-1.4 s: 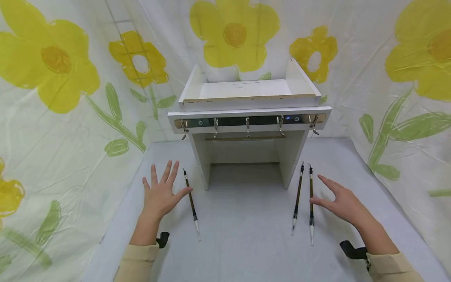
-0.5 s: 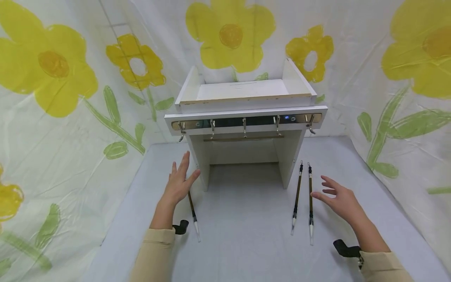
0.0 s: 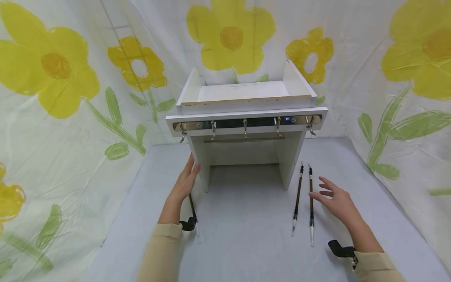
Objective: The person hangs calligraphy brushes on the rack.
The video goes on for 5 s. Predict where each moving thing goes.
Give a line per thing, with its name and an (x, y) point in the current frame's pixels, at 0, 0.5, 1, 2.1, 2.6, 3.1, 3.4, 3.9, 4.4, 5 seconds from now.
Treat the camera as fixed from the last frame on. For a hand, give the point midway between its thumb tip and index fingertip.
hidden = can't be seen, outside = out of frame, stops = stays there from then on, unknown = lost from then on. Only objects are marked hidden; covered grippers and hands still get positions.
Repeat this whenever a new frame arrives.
brown calligraphy brush: (311, 202) (311, 202) (311, 202) (315, 202) (317, 195) (318, 191) (317, 189) (319, 182) (321, 178) (321, 174)
right hand: (312, 186) (311, 186) (308, 187) (313, 187) (314, 185) (313, 183) (314, 180) (316, 174) (317, 172) (317, 168)

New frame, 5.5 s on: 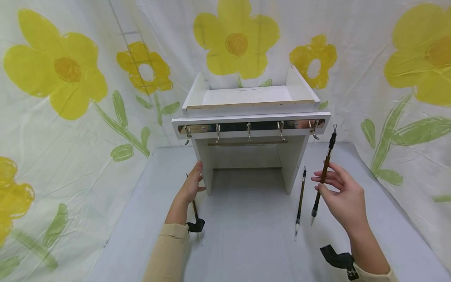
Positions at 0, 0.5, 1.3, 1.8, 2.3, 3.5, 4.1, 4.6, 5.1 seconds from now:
brown calligraphy brush: (323, 177) (314, 177) (295, 183) (291, 185) (289, 182) (281, 172) (275, 170) stops
right hand: (318, 172) (308, 174) (289, 182) (285, 183) (283, 180) (274, 173) (279, 169) (292, 171) (302, 177)

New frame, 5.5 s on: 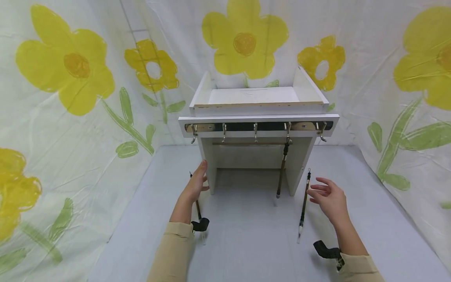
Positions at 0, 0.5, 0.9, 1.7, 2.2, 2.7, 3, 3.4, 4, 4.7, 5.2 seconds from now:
brown calligraphy brush with white label: (304, 204) (304, 204) (304, 204) (306, 204) (310, 202) (314, 195) (313, 191) (316, 187) (317, 182) (309, 181) (297, 182)
right hand: (310, 183) (307, 189) (303, 194) (306, 196) (307, 195) (310, 188) (311, 181) (314, 178) (311, 177) (302, 179) (291, 182)

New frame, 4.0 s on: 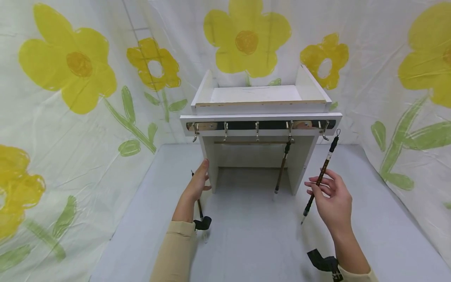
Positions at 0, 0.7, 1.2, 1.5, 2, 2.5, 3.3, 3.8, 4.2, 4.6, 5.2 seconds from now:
brown calligraphy brush with white label: (319, 181) (311, 179) (300, 181) (295, 180) (277, 183) (267, 186) (262, 183) (257, 173) (256, 170) stops
right hand: (313, 176) (304, 178) (292, 181) (287, 182) (270, 186) (260, 189) (255, 185) (250, 177) (253, 175) (265, 171) (313, 155)

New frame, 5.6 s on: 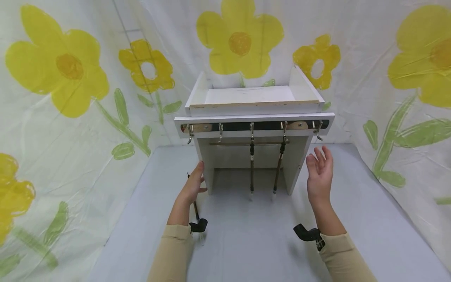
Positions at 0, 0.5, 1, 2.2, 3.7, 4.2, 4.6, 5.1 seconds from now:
brown calligraphy brush with white label: (195, 207) (195, 207) (195, 207) (195, 207) (188, 200) (186, 194) (184, 188) (180, 182)
right hand: (313, 151) (303, 153) (300, 154) stops

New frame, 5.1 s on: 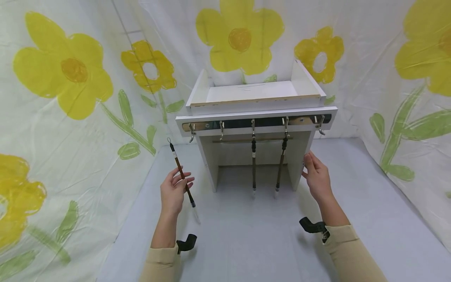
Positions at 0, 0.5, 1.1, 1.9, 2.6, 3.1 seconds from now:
brown calligraphy brush with white label: (184, 180) (181, 173) (182, 169) (205, 172) (219, 180) (219, 182)
left hand: (182, 173) (181, 168) (183, 166) (206, 171) (220, 180) (220, 179)

